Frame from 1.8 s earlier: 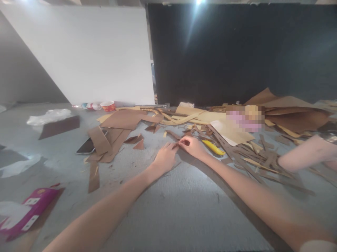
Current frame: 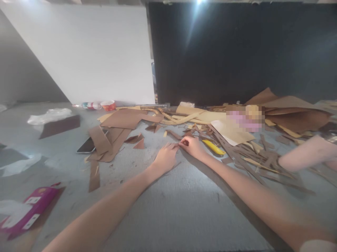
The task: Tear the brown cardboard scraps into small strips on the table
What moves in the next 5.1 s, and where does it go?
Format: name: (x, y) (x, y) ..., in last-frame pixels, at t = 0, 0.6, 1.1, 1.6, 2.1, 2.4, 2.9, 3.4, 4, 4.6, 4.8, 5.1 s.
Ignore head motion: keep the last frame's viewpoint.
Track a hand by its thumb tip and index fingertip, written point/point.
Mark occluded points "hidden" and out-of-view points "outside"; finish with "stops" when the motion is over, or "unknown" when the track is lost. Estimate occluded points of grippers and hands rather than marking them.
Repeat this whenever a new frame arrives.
right hand: (179, 143)/(181, 145) (184, 146)/(180, 147) (186, 145)/(181, 148) (186, 145)/(181, 149) (186, 146)/(180, 149) (186, 146)/(181, 150) (186, 146)/(180, 150) (186, 146)/(183, 151) (187, 145)/(183, 149) (187, 147)/(184, 152) (186, 149)/(185, 153) (185, 151)/(184, 153)

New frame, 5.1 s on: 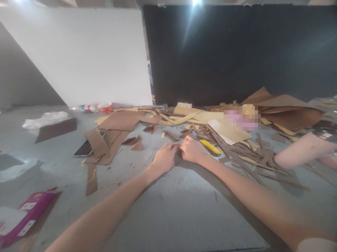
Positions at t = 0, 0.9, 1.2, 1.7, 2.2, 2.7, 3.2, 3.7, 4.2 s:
left hand: (170, 157)/(177, 151) (167, 154)/(173, 153) (167, 153)/(175, 149) (167, 154)/(175, 149) (168, 154)/(175, 149) (169, 154)/(177, 150) (167, 155)/(174, 150) (169, 154)/(177, 150) (169, 150)/(174, 147)
right hand: (183, 151)/(183, 154) (177, 150)/(174, 146) (174, 151)/(174, 146) (177, 145)/(177, 149) (178, 146)/(180, 147) (177, 144)/(179, 147) (177, 147)/(183, 154) (177, 147)/(183, 155) (175, 149)/(180, 153)

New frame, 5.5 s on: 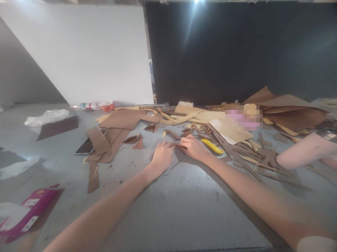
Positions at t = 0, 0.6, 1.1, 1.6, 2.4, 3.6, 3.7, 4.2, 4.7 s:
left hand: (169, 152)/(177, 148) (170, 153)/(178, 149) (171, 153)/(178, 149) (171, 152)/(178, 149) (172, 153)/(180, 149) (174, 154)/(179, 151) (174, 155)/(180, 151) (178, 159)/(182, 150) (178, 160)/(181, 151)
right hand: (178, 147)/(176, 149) (177, 145)/(180, 148) (178, 145)/(181, 148) (179, 144)/(182, 147) (180, 144)/(180, 144) (180, 145)/(188, 155) (182, 141)/(185, 151) (181, 140)/(180, 143) (181, 140)/(184, 147)

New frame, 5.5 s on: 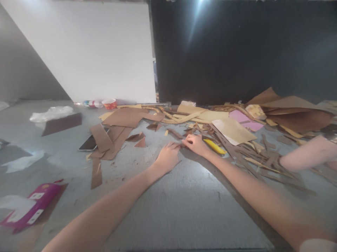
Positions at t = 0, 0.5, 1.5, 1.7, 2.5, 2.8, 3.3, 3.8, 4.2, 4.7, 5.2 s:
left hand: (179, 157)/(183, 150) (179, 156)/(183, 148) (180, 158)/(182, 150) (179, 157)/(182, 151) (178, 154)/(183, 150) (175, 154)/(182, 150) (173, 153)/(182, 149) (174, 152)/(183, 149) (175, 152)/(183, 150) (175, 152)/(183, 150) (170, 153)/(179, 145)
right hand: (182, 140)/(187, 148) (181, 140)/(185, 147) (181, 144)/(182, 144) (180, 144)/(181, 147) (183, 146)/(182, 149) (184, 146)/(183, 148) (186, 146)/(183, 149) (187, 147)/(184, 149) (188, 147)/(185, 151) (188, 146)/(184, 149) (183, 147)/(183, 147)

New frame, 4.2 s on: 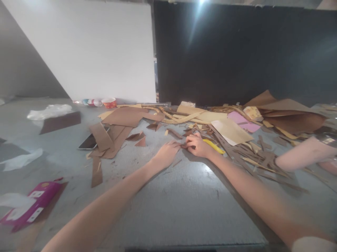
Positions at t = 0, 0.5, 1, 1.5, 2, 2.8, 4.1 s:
small brown cardboard piece: (184, 146) (183, 145) (182, 145) (179, 144) (178, 140) (179, 143) (176, 141)
left hand: (174, 151)/(182, 150) (175, 152)/(182, 150) (170, 153)/(179, 145) (168, 152)/(179, 145) (177, 142)/(177, 150) (180, 146)/(176, 155) (175, 137)/(178, 145)
right hand: (188, 147)/(185, 150) (188, 145)/(183, 149) (183, 147)/(182, 147) (181, 146)/(183, 148) (181, 140)/(181, 145) (179, 142)/(182, 150) (180, 142)/(175, 144)

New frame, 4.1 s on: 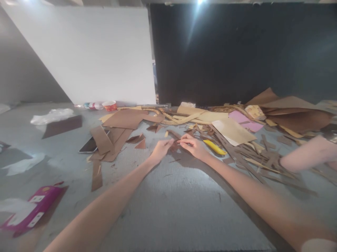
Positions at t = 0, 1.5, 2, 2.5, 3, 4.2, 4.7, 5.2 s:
short brown cardboard strip: (174, 134) (174, 134) (175, 135) (177, 142) stops
left hand: (175, 139)/(178, 147) (179, 145)/(178, 152) (175, 143)/(176, 143) (175, 147)/(179, 145) (170, 149)/(174, 143) (176, 145)/(176, 143) stops
right hand: (180, 144)/(176, 145) (179, 142)/(181, 149) (180, 141)/(181, 145) (182, 140)/(181, 145) (185, 140)/(187, 144) (182, 140)/(180, 137) (183, 139)/(178, 137) (183, 139)/(183, 140)

